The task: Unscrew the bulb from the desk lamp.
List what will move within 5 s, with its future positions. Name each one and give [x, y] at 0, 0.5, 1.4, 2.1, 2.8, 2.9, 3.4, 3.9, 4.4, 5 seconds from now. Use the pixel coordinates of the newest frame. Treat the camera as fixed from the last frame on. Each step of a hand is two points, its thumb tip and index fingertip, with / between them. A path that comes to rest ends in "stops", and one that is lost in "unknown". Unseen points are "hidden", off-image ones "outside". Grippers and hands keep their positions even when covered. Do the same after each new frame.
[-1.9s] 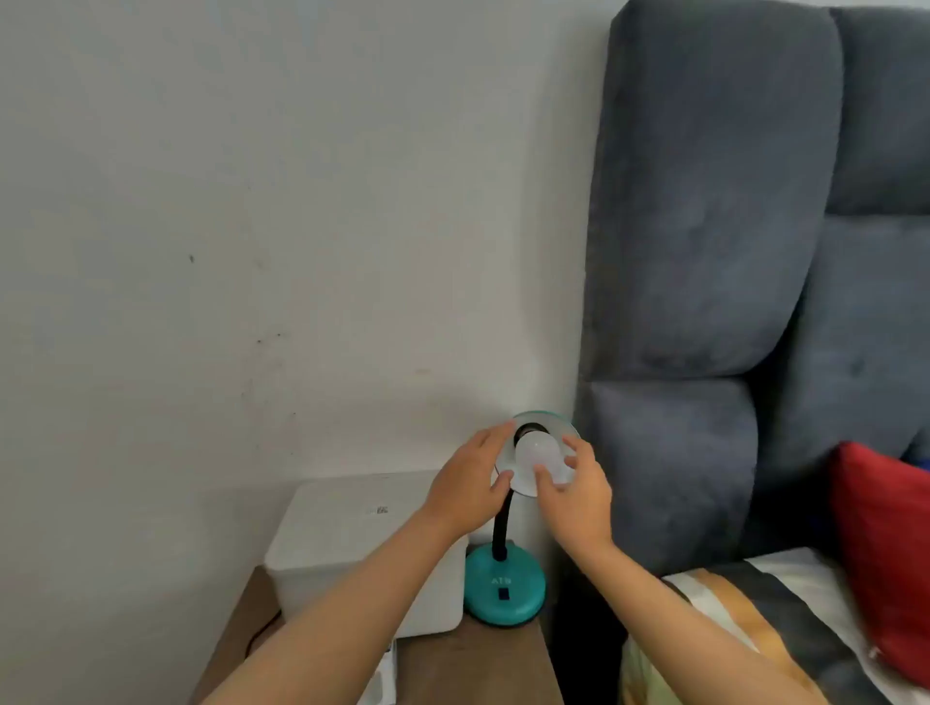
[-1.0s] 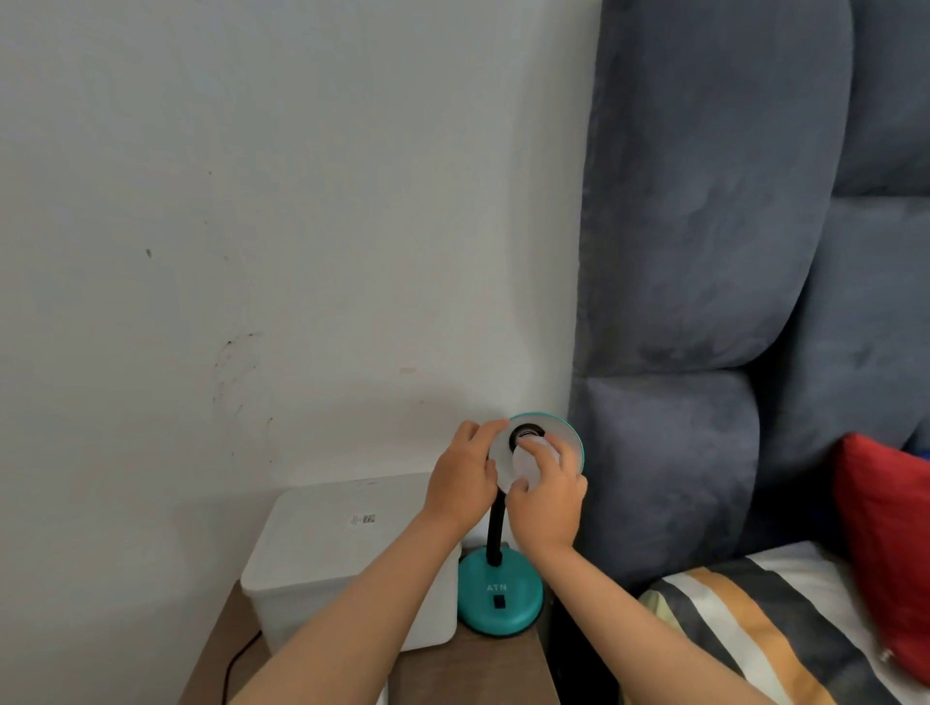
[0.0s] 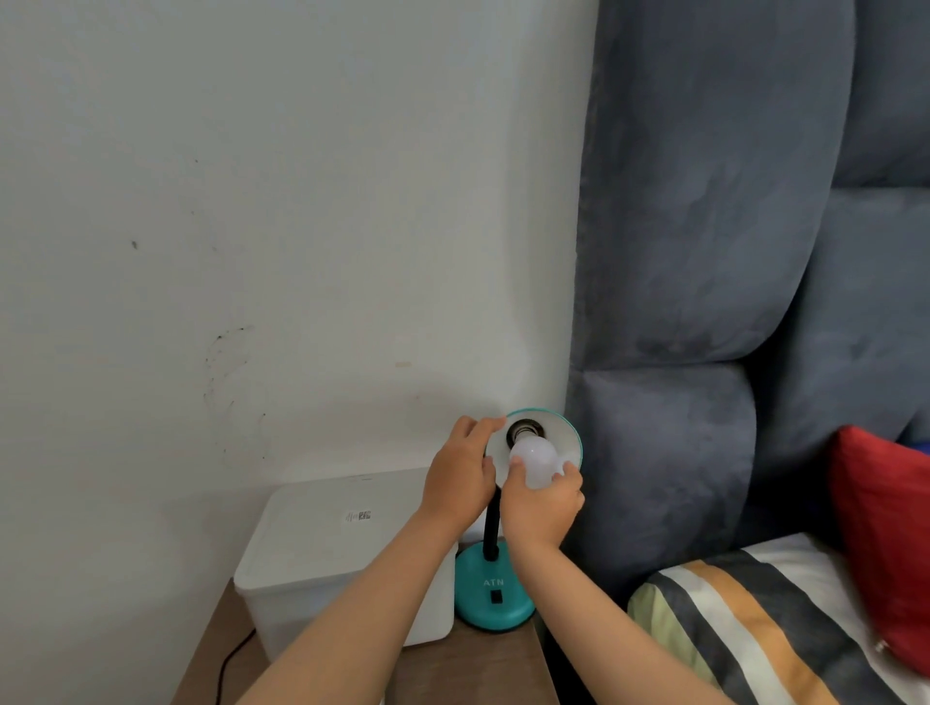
right hand: [515, 458]/[564, 458] [516, 458]/[562, 453] [520, 469]/[546, 428] [523, 445]/[545, 434] [515, 460]/[540, 428] [517, 463]/[540, 429] [522, 467]/[558, 434] [515, 453]/[551, 434] [524, 472]/[544, 434] [510, 465]/[539, 429]

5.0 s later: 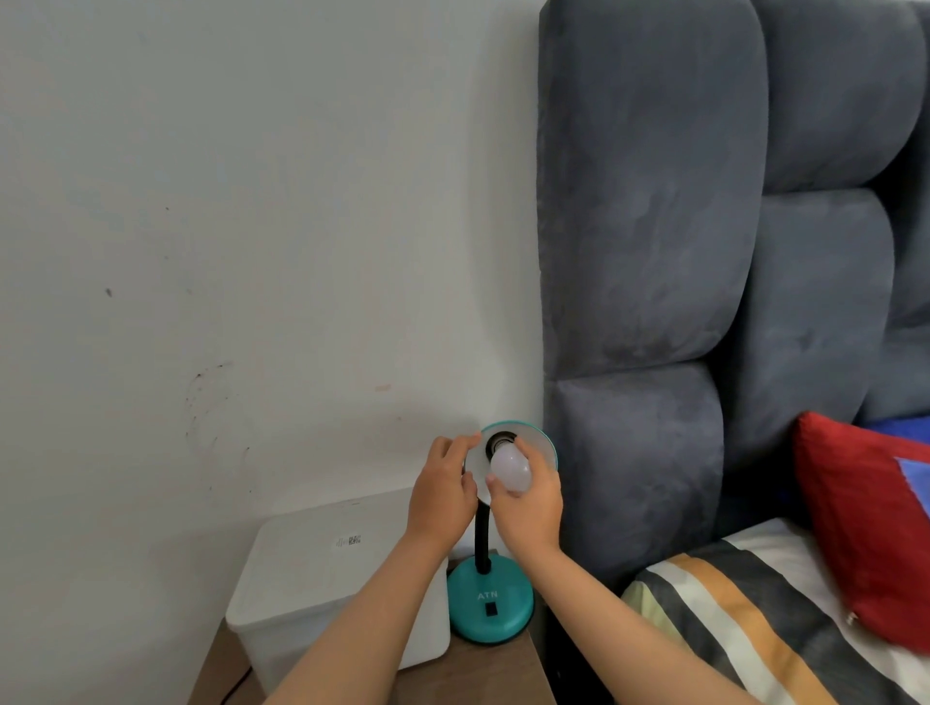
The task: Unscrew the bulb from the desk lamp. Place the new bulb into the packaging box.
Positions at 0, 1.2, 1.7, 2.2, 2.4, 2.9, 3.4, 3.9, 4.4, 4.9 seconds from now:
white light bulb: [510, 464] [516, 464] [514, 466] [516, 463] [514, 463] [531, 469] [474, 600] outside outside outside
left hand: [464, 473]/[479, 435] [465, 474]/[480, 436] [465, 474]/[481, 436] [465, 474]/[481, 436] [464, 474]/[479, 436] [469, 471]/[481, 431] [399, 614]/[391, 571] [371, 697]/[318, 687] [366, 702]/[330, 673] outside/[318, 644]
right hand: [491, 477]/[516, 440] [501, 462]/[529, 439] [504, 478]/[522, 440] [505, 478]/[531, 444] [509, 488]/[524, 441] [506, 467]/[538, 435] [464, 605]/[493, 589] outside/[439, 691] outside/[434, 685] [384, 677]/[381, 656]

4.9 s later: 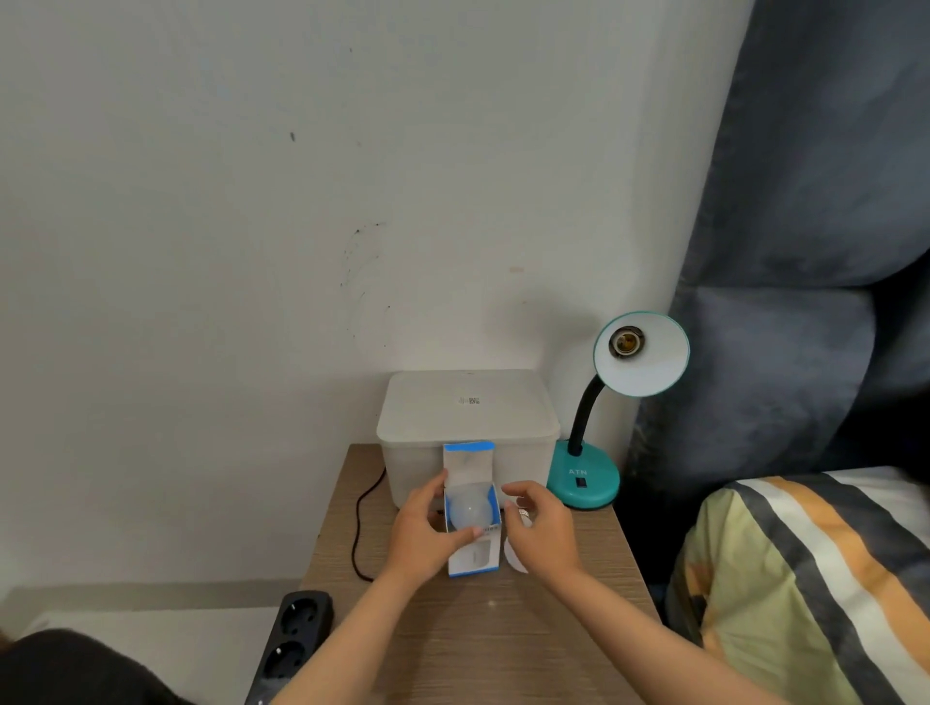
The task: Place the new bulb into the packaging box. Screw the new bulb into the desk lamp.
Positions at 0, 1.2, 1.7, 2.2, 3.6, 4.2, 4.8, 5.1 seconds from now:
white light bulb: [471, 509] [484, 498] [537, 531] [502, 516] [657, 359] [644, 357] stops
left hand: [484, 530]/[449, 469] [480, 539]/[450, 475] [471, 544]/[449, 495] [471, 546]/[453, 501] [613, 353]/[615, 326] [594, 348]/[614, 321] stops
right hand: [505, 502]/[503, 488] [477, 488]/[494, 466] [492, 485]/[506, 489] [480, 509]/[479, 503] [636, 377]/[660, 339] [628, 376]/[646, 338] [631, 366]/[662, 349] [628, 380]/[638, 341]

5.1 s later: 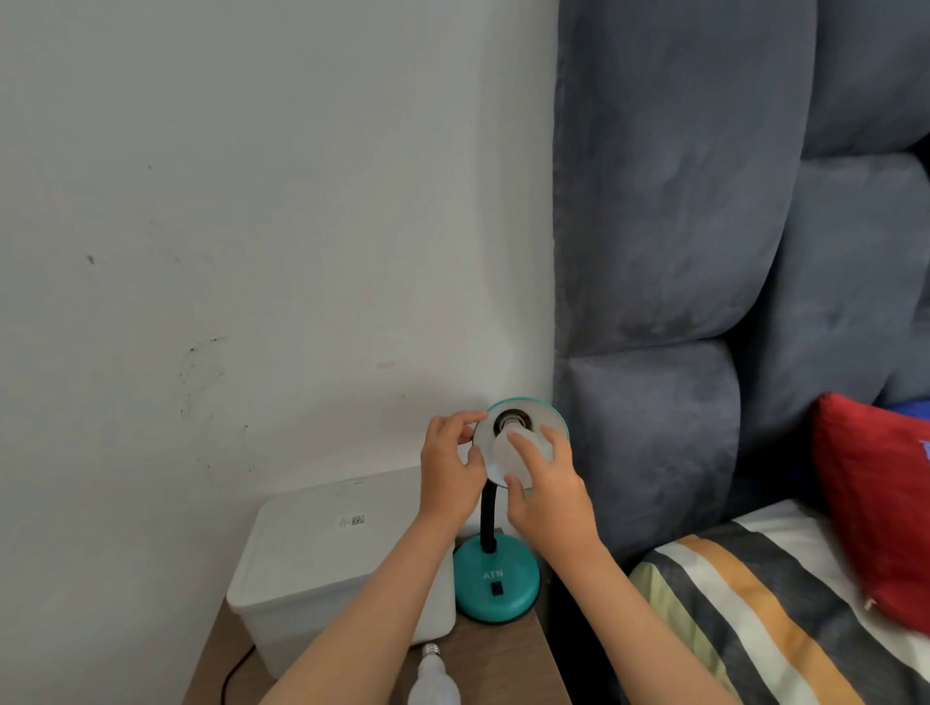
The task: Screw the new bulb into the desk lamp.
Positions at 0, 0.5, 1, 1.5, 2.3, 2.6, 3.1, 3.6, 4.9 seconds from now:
right hand: [510, 475]/[514, 429] [506, 473]/[517, 431] [509, 464]/[532, 430] [511, 453]/[543, 433] [515, 457]/[538, 426] [508, 460]/[519, 417] [511, 456]/[532, 424] [504, 454]/[535, 429] [507, 460]/[522, 421]

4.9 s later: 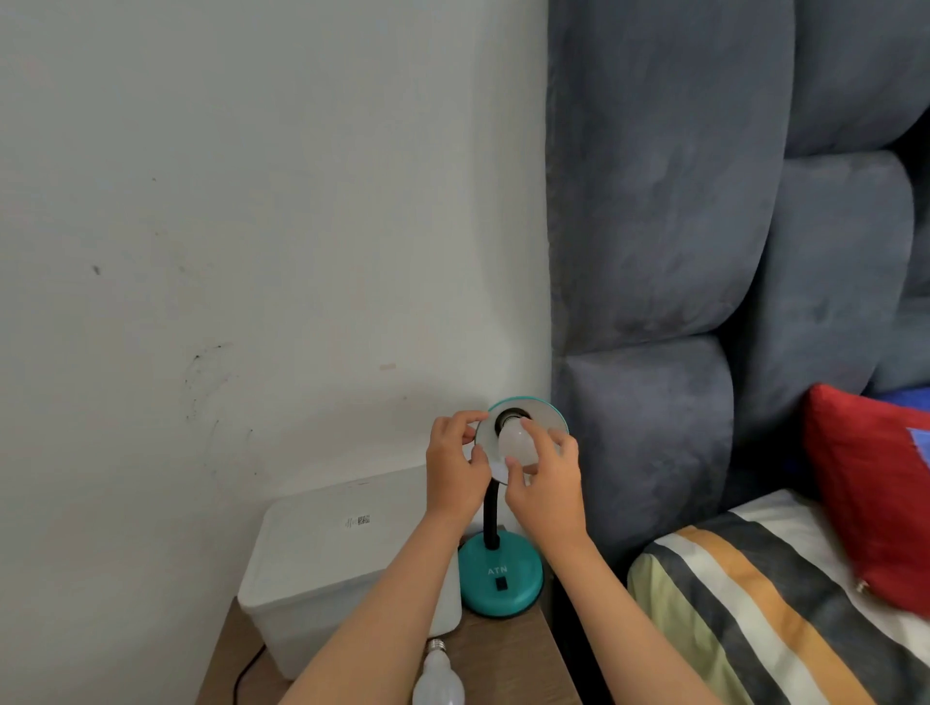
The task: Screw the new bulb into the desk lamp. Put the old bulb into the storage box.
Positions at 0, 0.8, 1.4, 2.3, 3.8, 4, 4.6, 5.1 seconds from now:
white storage box lid: [349, 531] [349, 531] [349, 531] [352, 530] outside outside outside outside
left hand: [472, 448]/[489, 416] [474, 448]/[490, 416] [473, 446]/[488, 415] [333, 577]/[275, 542] outside outside outside [309, 600]/[234, 579]
right hand: [509, 456]/[522, 418] [506, 457]/[524, 414] [506, 449]/[529, 415] [378, 568]/[427, 497] outside outside outside outside/[420, 661]

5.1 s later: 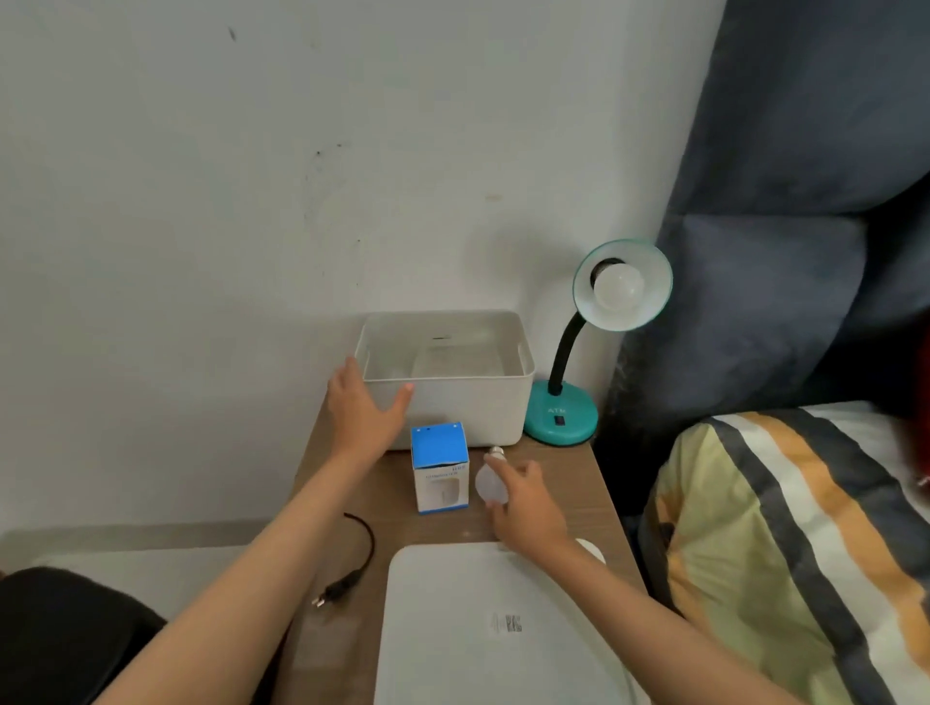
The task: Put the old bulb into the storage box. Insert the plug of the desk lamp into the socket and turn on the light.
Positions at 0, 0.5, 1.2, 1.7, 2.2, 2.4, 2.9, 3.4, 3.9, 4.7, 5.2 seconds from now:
white light bulb: [491, 480] [522, 418] [460, 336] [465, 340] [465, 340] [465, 340] [465, 340] hidden hidden hidden hidden
white storage box lid: [504, 634] [504, 634] [504, 634] [504, 634] [501, 618] [501, 619] [488, 494] [446, 342] stops
left hand: [412, 381]/[350, 355] [413, 367]/[352, 349] [414, 366]/[354, 348] [411, 374]/[344, 352] [433, 655]/[389, 617] [441, 682]/[403, 644] [423, 552]/[388, 510] [398, 354]/[373, 339] [404, 362]/[374, 342] [406, 366]/[377, 341] [402, 379]/[365, 347]
right hand: [491, 501]/[489, 454] [503, 434]/[529, 407] [457, 336]/[469, 317] [484, 368]/[499, 335] [573, 655]/[595, 600] [567, 677]/[597, 622] [551, 543]/[583, 491] [490, 349]/[511, 336] [484, 349]/[504, 335] [487, 355]/[505, 348] [477, 358]/[493, 338]

